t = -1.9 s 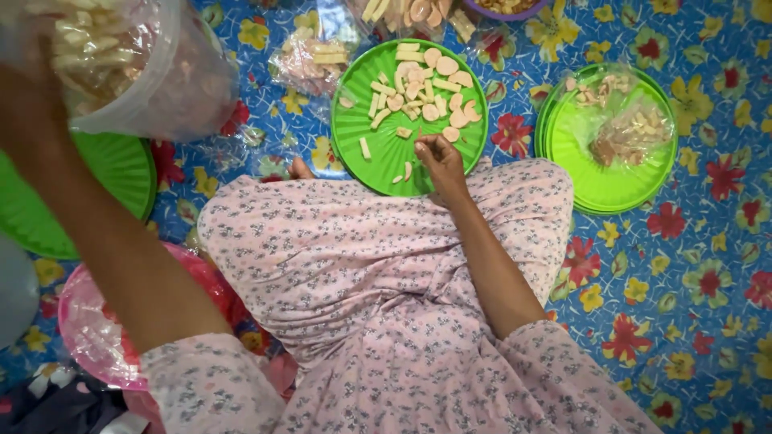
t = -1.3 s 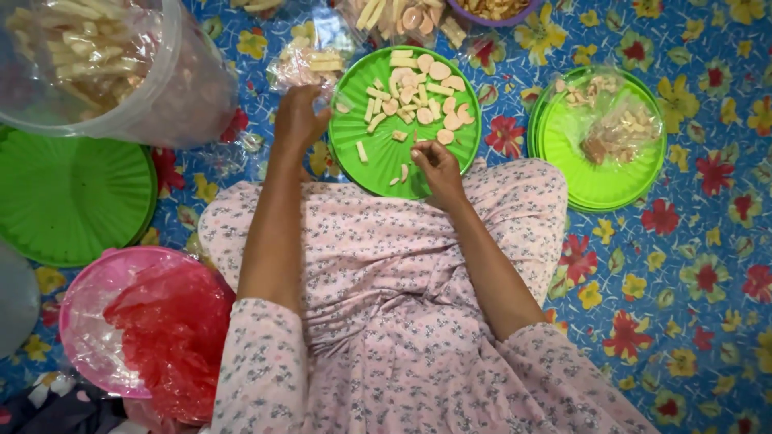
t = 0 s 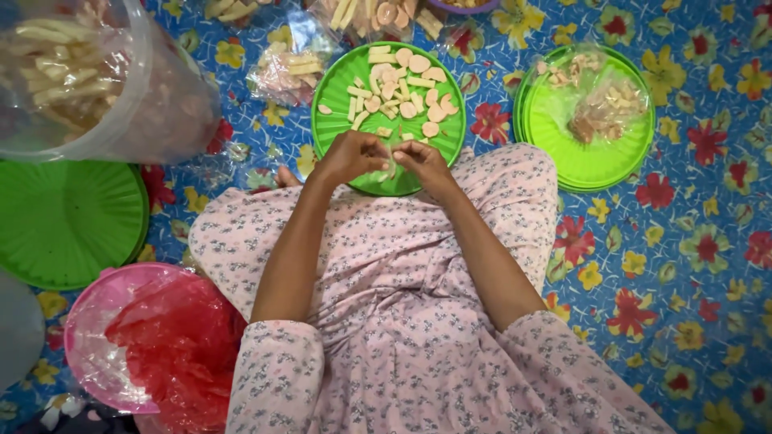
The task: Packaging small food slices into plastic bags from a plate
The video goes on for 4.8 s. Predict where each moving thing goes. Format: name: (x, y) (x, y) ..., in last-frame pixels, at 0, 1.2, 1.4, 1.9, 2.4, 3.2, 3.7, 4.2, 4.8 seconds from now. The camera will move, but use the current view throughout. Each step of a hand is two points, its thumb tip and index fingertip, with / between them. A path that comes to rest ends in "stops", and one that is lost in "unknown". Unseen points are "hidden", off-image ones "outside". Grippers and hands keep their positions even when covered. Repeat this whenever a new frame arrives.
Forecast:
small clear plastic bag: (385, 165) (388, 165) (389, 161) (392, 152) (385, 149) (379, 147) (337, 97) (334, 82) (371, 123)
left hand: (389, 169)/(390, 156) (395, 155)/(392, 151) (388, 150)/(385, 149) (386, 144)/(380, 143) (374, 142)/(381, 131) (365, 135)/(366, 124) (327, 98)/(318, 88) (329, 89)/(317, 78) (363, 122)/(361, 108)
right hand: (393, 155)/(392, 149) (387, 159)/(390, 154) (386, 154)/(391, 151) (390, 150)/(392, 146) (406, 152)/(399, 147) (401, 152)/(397, 140) (386, 126)/(380, 116) (366, 107)/(362, 91) (400, 134)/(403, 119)

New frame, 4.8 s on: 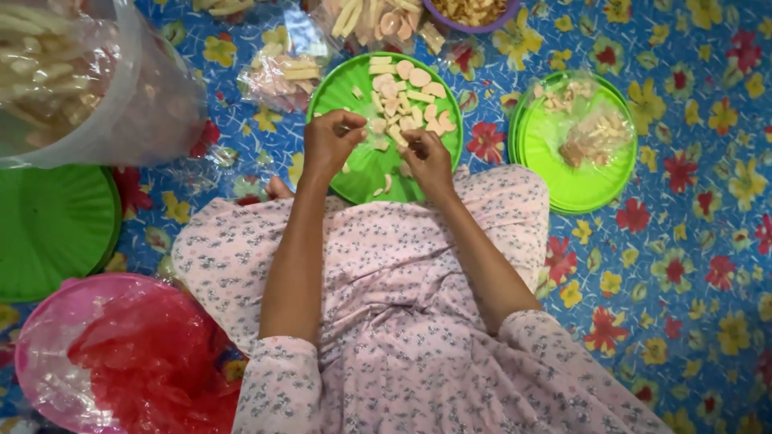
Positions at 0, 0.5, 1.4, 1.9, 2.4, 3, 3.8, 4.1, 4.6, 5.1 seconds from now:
small clear plastic bag: (373, 135) (387, 164) (394, 172) (394, 152) (351, 88) (357, 106) (392, 160) (394, 161) (392, 168) (392, 166)
pale food stick: (398, 136) (399, 155) (411, 149) hidden hidden hidden hidden hidden hidden hidden
pale food stick: hidden hidden hidden hidden (343, 155) (373, 155) (405, 152) (405, 154) (398, 156) hidden
left hand: (365, 133)/(363, 119) (379, 158)/(382, 145) (396, 167)/(401, 152) (389, 150)/(392, 137) (344, 96)/(342, 87) (353, 106)/(350, 98) (384, 158)/(389, 139) (385, 161)/(391, 133) (385, 165)/(392, 146) (394, 151)/(396, 144)
right hand: (401, 147)/(404, 132) (406, 166)/(407, 151) (397, 168)/(408, 139) (401, 158)/(414, 127) (364, 155)/(354, 144) (373, 164)/(373, 150) (406, 160)/(411, 148) (405, 162)/(409, 150) (401, 159)/(404, 150) (393, 162)/(405, 133)

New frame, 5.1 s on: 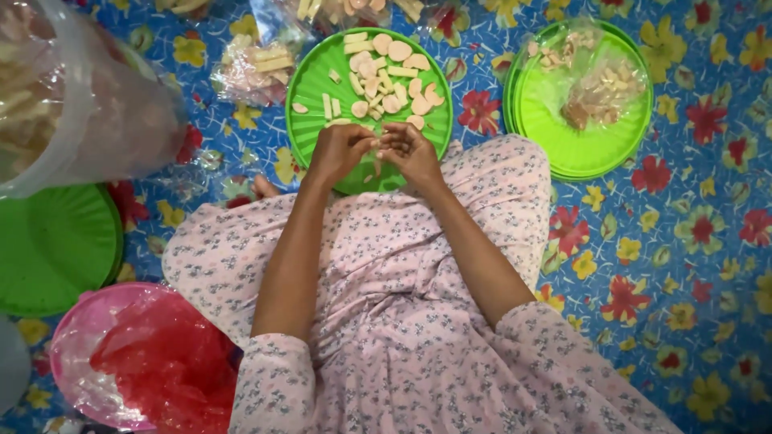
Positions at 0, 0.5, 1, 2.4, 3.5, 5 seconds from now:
small clear plastic bag: (375, 159) (371, 155) (349, 134) (371, 155) (372, 154) (373, 175)
small curved pale food piece: hidden hidden (376, 169) (386, 141) hidden hidden
left hand: (375, 143)/(376, 135) (377, 145)/(376, 132) (344, 119)/(344, 108) (370, 155)/(369, 142) (380, 143)/(377, 133) (376, 159)/(375, 154)
right hand: (375, 155)/(385, 122) (387, 141)/(401, 112) (380, 163)/(374, 151) (393, 141)/(398, 132) (384, 135)/(388, 127) (375, 168)/(378, 164)

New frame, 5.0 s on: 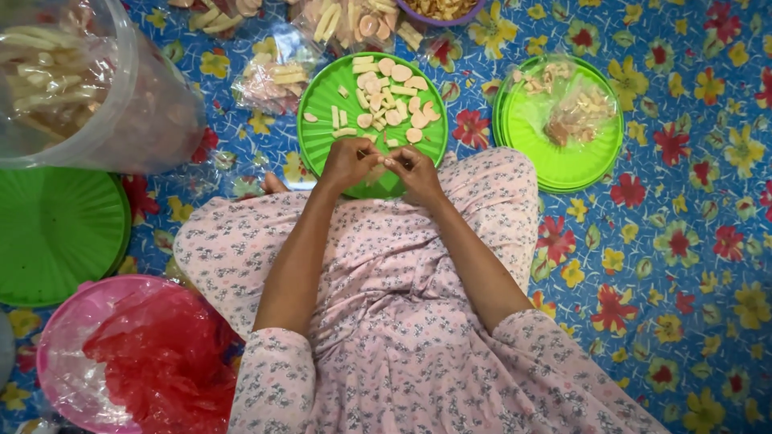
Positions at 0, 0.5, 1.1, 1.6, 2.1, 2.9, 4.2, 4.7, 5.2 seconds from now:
small clear plastic bag: (378, 172) (377, 161) (361, 113) hidden hidden hidden hidden hidden hidden
small clear bag of pale sticks: (286, 74) (286, 74) (286, 74) (286, 74) (286, 74) (286, 74) (288, 68) (378, 160) (392, 164)
left hand: (381, 159)/(380, 154) (376, 142)/(373, 146) (353, 112)/(348, 108) (5, 5)/outside (158, 41)/(174, 63) (266, 102)/(267, 87) (286, 71)/(267, 63) (370, 163)/(375, 136) (377, 156)/(371, 136)
right hand: (381, 163)/(383, 160) (386, 146)/(388, 152) (399, 129)/(396, 132) (391, 143)/(390, 142) (392, 145)/(391, 144) (391, 144)/(391, 144) (392, 139)/(390, 140) (392, 146)/(388, 137) (395, 146)/(396, 141)

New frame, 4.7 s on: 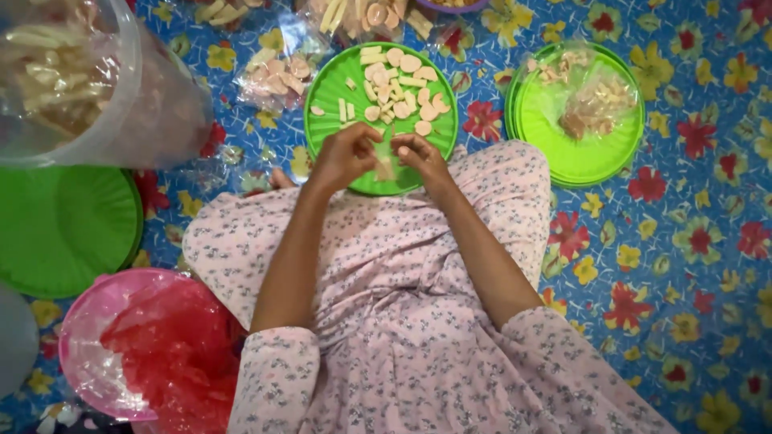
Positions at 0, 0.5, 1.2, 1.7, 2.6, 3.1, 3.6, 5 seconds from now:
small clear bag of pale sticks: (384, 163) (398, 166) (395, 167) (396, 160) (343, 123) hidden hidden hidden
left hand: (375, 166)/(380, 139) (382, 159)/(376, 138) (385, 156)/(379, 154) (391, 147)/(380, 149) (330, 122)/(327, 116) outside (204, 44)/(198, 32) (276, 76)/(271, 73)

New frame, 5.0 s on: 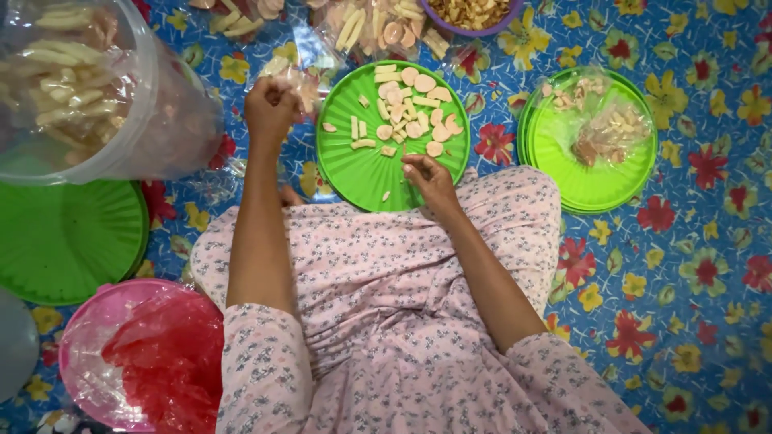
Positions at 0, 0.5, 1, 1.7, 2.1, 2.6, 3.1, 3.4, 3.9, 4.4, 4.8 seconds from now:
small clear bag of pink slices: (299, 92) (391, 192) (397, 195) (404, 187) (271, 82) hidden hidden hidden hidden hidden hidden
small clear bag of pink slices: hidden (283, 91) (283, 91) (283, 91) (283, 91) (283, 91) (283, 91) (283, 91) (296, 94) (354, 148) (387, 193)
left hand: (292, 92)/(287, 89) (391, 187)/(396, 181) (390, 186)/(390, 184) (396, 181)/(388, 180) (236, 79)/(237, 63) (40, 78)/(10, 58) (266, 98)/(267, 83) (282, 105)/(260, 93) (280, 103)/(278, 94) (335, 136)/(341, 127) (392, 179)/(393, 163)
right hand: (403, 167)/(402, 156) (401, 183)/(403, 170) (399, 191)/(401, 185) (407, 176)/(408, 181) (417, 164)/(415, 149) (408, 166)/(405, 153) (406, 168)/(402, 158) (402, 169)/(399, 159) (401, 170)/(398, 161) (407, 171)/(409, 151) (395, 191)/(399, 170)

